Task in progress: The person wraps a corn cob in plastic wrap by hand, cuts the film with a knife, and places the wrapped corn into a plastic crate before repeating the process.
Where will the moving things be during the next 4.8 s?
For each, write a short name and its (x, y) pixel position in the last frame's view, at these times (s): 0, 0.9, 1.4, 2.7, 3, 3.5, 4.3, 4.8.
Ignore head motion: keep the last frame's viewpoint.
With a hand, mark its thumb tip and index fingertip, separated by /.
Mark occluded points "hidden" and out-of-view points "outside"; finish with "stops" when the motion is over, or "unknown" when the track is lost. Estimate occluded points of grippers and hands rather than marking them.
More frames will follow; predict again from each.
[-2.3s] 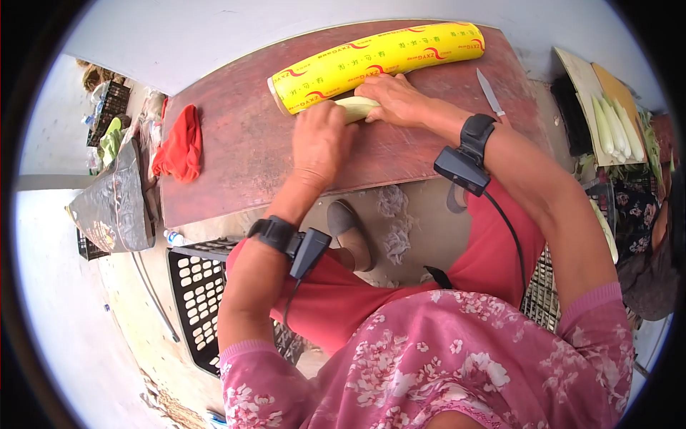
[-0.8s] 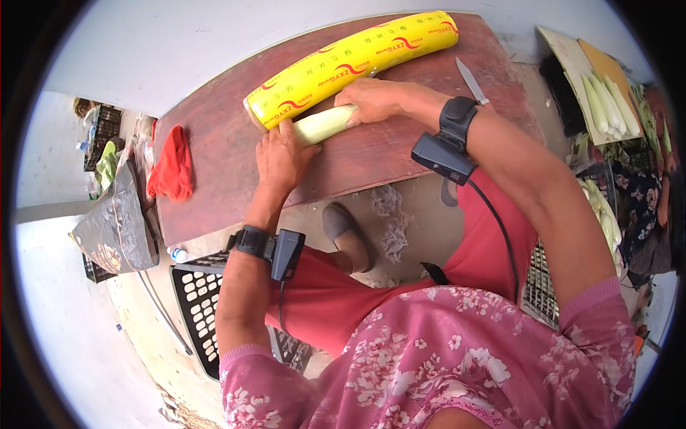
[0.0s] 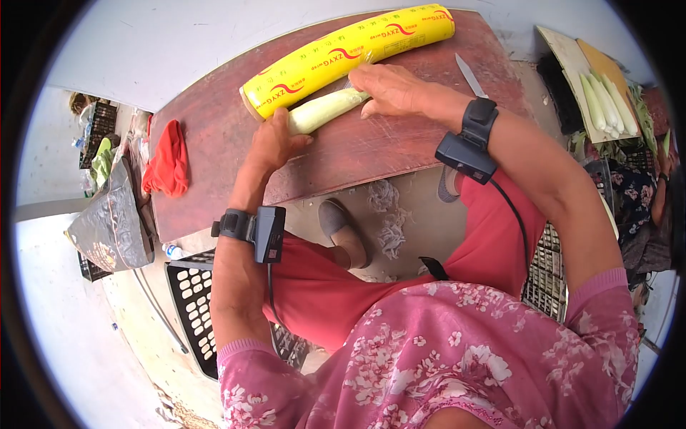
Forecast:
right hand: (365, 110)/(362, 87) (365, 83)/(364, 77) (367, 80)/(366, 73) (369, 90)/(374, 91) (374, 90)/(376, 92) (349, 108)/(353, 90) (348, 101)/(353, 94) (350, 96)/(350, 97)

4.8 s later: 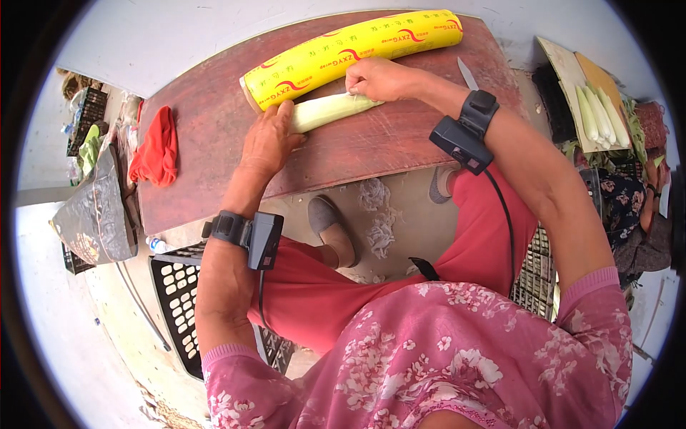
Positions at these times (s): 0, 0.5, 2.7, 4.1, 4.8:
right hand: (353, 91)/(352, 92) (349, 105)/(355, 93) (344, 85)/(343, 90) (331, 101)/(332, 104) (343, 84)/(350, 91)

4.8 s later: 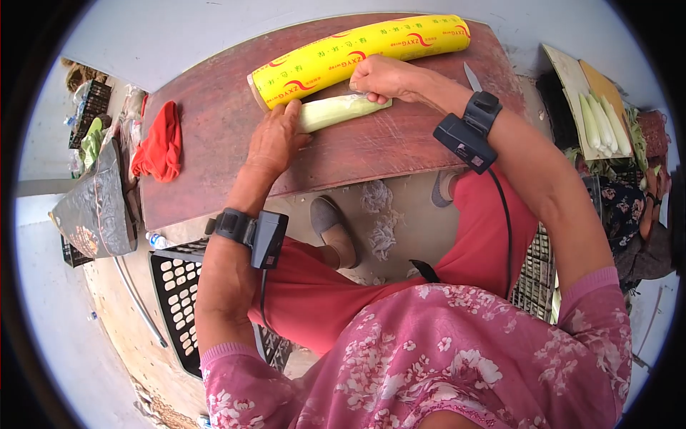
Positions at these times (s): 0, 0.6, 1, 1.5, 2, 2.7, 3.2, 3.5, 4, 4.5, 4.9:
left hand: (303, 137)/(298, 105) (303, 137)/(297, 107) (303, 137)/(298, 107) (302, 138)/(297, 106) (303, 138)/(297, 105) (303, 138)/(297, 104) (307, 139)/(292, 114) (322, 130)/(289, 119) (324, 110)/(287, 120) (322, 101)/(293, 123) (323, 93)/(293, 119)
right hand: (351, 85)/(358, 92) (354, 98)/(358, 99) (358, 79)/(357, 80) (375, 86)/(376, 89) (383, 95)/(382, 95) (360, 91)/(369, 91) (375, 96)/(379, 93) (371, 97)/(380, 93) (367, 97)/(381, 90) (368, 95)/(378, 90) (370, 87)/(372, 80)

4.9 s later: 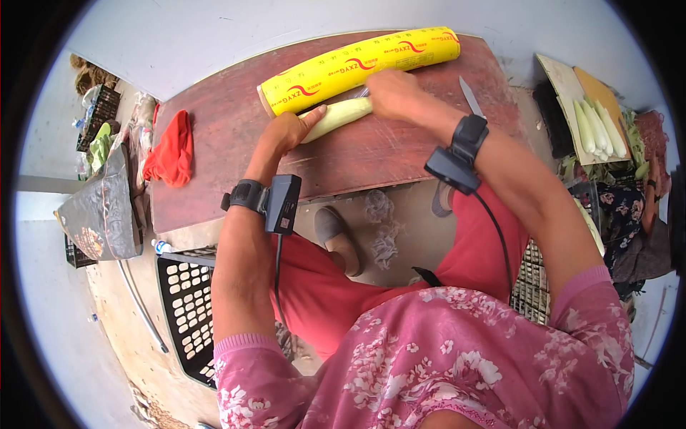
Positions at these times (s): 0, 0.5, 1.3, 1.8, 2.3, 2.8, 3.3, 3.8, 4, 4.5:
left hand: (328, 107)/(300, 131) (329, 114)/(296, 136) (344, 127)/(343, 104) (343, 126)/(342, 105) (343, 129)/(341, 102) (341, 125)/(342, 104) (344, 125)/(337, 99) stops
right hand: (371, 102)/(373, 95) (348, 126)/(340, 109) (370, 103)/(361, 95) (387, 81)/(383, 78) (392, 81)/(387, 78) (398, 88)/(398, 88) (398, 80)/(397, 80) (406, 68)/(405, 66) stops

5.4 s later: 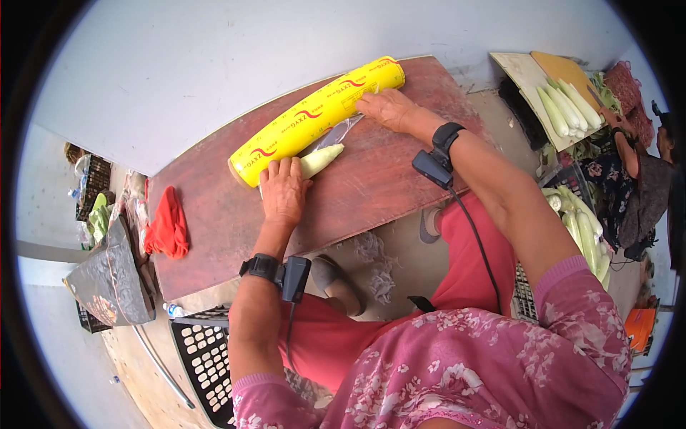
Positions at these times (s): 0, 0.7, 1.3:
right hand: (368, 111)/(366, 110) (376, 107)/(372, 104) (379, 104)/(373, 98)

